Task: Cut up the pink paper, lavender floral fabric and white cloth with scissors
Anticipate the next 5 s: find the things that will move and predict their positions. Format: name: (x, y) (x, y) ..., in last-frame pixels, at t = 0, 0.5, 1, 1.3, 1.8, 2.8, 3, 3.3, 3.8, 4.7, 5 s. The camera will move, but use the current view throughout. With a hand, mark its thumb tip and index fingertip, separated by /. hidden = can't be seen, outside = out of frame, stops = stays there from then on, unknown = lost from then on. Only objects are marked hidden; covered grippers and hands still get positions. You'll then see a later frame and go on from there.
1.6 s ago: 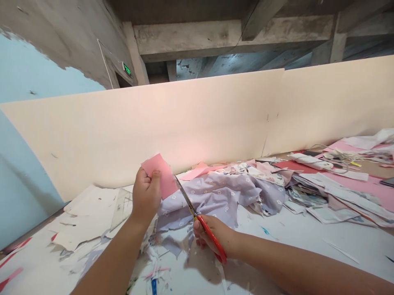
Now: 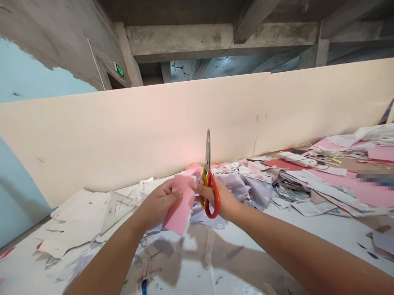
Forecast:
red and yellow scissors: (208, 173) (217, 160) (217, 158) (215, 161) (220, 167) (211, 168) (212, 169) (213, 166) (198, 190) (191, 216) (191, 216)
small pink paper rectangle: (180, 204) (192, 196) (188, 192) (183, 192) (185, 182) (192, 209) (193, 209) (189, 204) (162, 172) (161, 175) (157, 174)
left hand: (183, 190)/(186, 184) (189, 205)/(187, 202) (175, 196)/(174, 197) (167, 193)/(164, 193) (188, 191)/(190, 190) (196, 203)/(198, 195) (196, 202)/(199, 197) (191, 196)/(192, 191) (165, 168)/(167, 166) (162, 173)/(163, 170) (158, 171)/(160, 165)
right hand: (191, 187)/(203, 190) (201, 177)/(211, 177) (204, 181)/(215, 177) (203, 188)/(211, 179) (201, 185)/(212, 182) (194, 190)/(210, 183) (194, 189)/(208, 184) (198, 177)/(207, 180) (190, 192)/(192, 203) (186, 219)/(191, 231) (185, 218)/(191, 229)

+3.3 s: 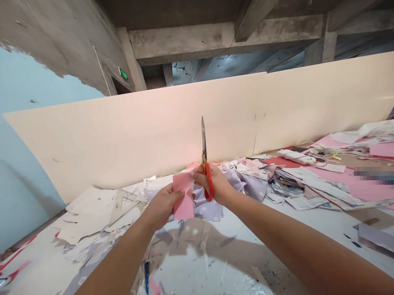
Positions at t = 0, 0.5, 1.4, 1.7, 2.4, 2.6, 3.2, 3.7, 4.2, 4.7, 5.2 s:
red and yellow scissors: (205, 162) (193, 184) (187, 206) stops
small pink paper rectangle: (183, 196) (161, 168) (160, 171) (157, 170) (159, 170) (158, 170) (159, 172) stops
left hand: (186, 189)/(188, 185) (163, 164)/(166, 163) (160, 169)/(162, 166) (157, 167)/(159, 162) (160, 167)/(162, 163) stops
right hand: (191, 172)/(200, 174) (185, 185)/(188, 196) (181, 208)/(187, 220) (180, 208)/(187, 219) (177, 211)/(188, 220) (177, 212)/(188, 221) (181, 209)/(188, 220) (178, 211)/(188, 222) (177, 210)/(186, 222) (179, 213)/(185, 222) (182, 212)/(187, 223)

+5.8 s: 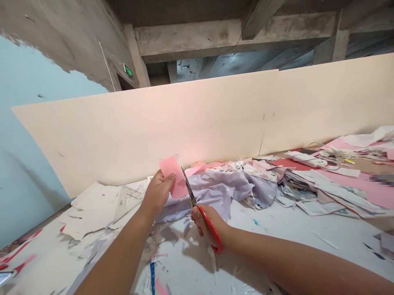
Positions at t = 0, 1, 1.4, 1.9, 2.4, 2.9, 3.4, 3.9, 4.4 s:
small pink paper rectangle: (174, 177) (180, 180) (180, 180) (178, 181) (181, 185) stops
left hand: (175, 173)/(177, 168) (181, 176)/(181, 170) (181, 177)/(183, 171) (180, 176)/(181, 171) (182, 179)/(184, 175) (183, 180)/(186, 175) (184, 179)/(186, 176) (183, 179)/(186, 177) (182, 180)/(185, 180)

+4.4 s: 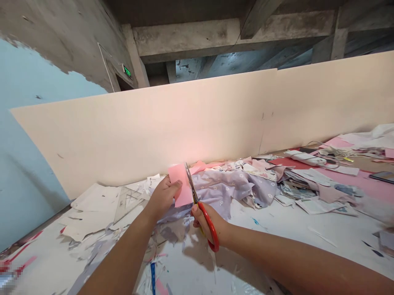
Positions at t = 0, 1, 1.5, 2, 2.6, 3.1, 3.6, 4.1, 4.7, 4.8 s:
red and yellow scissors: (198, 203) (200, 201) (199, 201) (199, 202) (200, 200) (200, 200) (200, 201) (207, 189) (215, 169) (217, 166)
small pink paper rectangle: (180, 184) (179, 184) (179, 185) (180, 186) (185, 186) (184, 186) (184, 186) (180, 184) (197, 194) (199, 192)
left hand: (182, 180)/(185, 180) (182, 180)/(184, 175) (182, 179)/(184, 174) (183, 180)/(184, 173) (186, 182)/(187, 178) (185, 181)/(186, 178) (185, 180)/(186, 175) (182, 179)/(183, 174) (199, 195)/(199, 190) (199, 196)/(199, 191)
right hand: (192, 207)/(195, 220) (195, 202)/(195, 216) (193, 204)/(197, 215) (193, 205)/(196, 216) (195, 202)/(196, 216) (196, 201)/(199, 216) (196, 201)/(201, 216) (201, 187)/(202, 203) (202, 179)/(209, 183) (204, 177)/(209, 180)

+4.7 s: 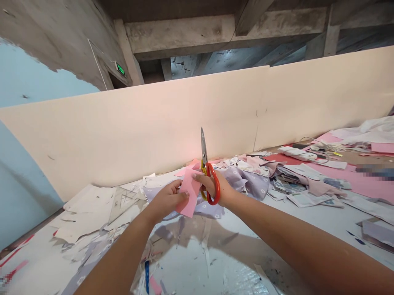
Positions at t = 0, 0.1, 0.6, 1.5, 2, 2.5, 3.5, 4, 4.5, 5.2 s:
red and yellow scissors: (206, 166) (209, 164) (212, 155) (218, 167) (219, 171) (216, 184) (221, 207) (224, 166) (232, 170) (210, 141)
small pink paper rectangle: (189, 192) (191, 190) (187, 184) (186, 198) (186, 199) (186, 207) (195, 241) stops
lavender floral fabric: (206, 207) (206, 207) (206, 207) (206, 207) (206, 207) (206, 207) (206, 207) (203, 194) (208, 196) (185, 188)
white cloth: hidden hidden hidden hidden hidden hidden hidden hidden (216, 169) (198, 136)
left hand: (191, 193)/(192, 188) (191, 194)/(191, 189) (184, 189)/(184, 185) (171, 208)/(164, 209) (168, 206)/(162, 207) (167, 214)/(162, 218) (176, 249)/(176, 244) (195, 194)/(193, 184) (204, 169)/(205, 169) (189, 142)/(192, 135)
right hand: (193, 177)/(201, 180) (196, 175)/(201, 178) (198, 174)/(204, 171) (208, 197)/(214, 184) (207, 200)/(216, 190) (207, 210)/(214, 199) (218, 217)/(226, 217) (219, 170)/(219, 171) (224, 170)/(228, 175) (200, 137)/(196, 143)

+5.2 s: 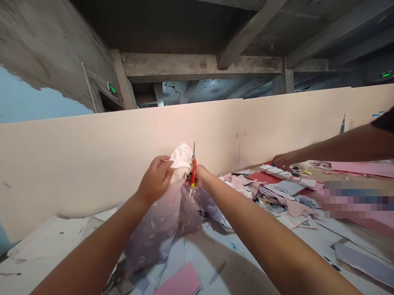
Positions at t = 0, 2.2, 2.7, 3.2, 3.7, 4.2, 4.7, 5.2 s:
red and yellow scissors: (193, 165) (238, 85) (275, 30) (218, 148) (221, 213) (215, 198) (203, 184) (188, 172)
lavender floral fabric: (161, 225) (48, 269) stops
white cloth: (181, 161) (186, 161) (144, 126) (205, 242) (210, 248) (194, 230) (195, 227) (180, 218)
left hand: (171, 169)/(174, 162) (157, 186)/(164, 172) unknown
right hand: (184, 162)/(180, 168) (219, 92)/(218, 88) (258, 31)/(255, 28) (213, 147)/(212, 147) (224, 225)/(229, 222) (212, 206)/(220, 205) (201, 191)/(207, 191) (181, 173)/(186, 181)

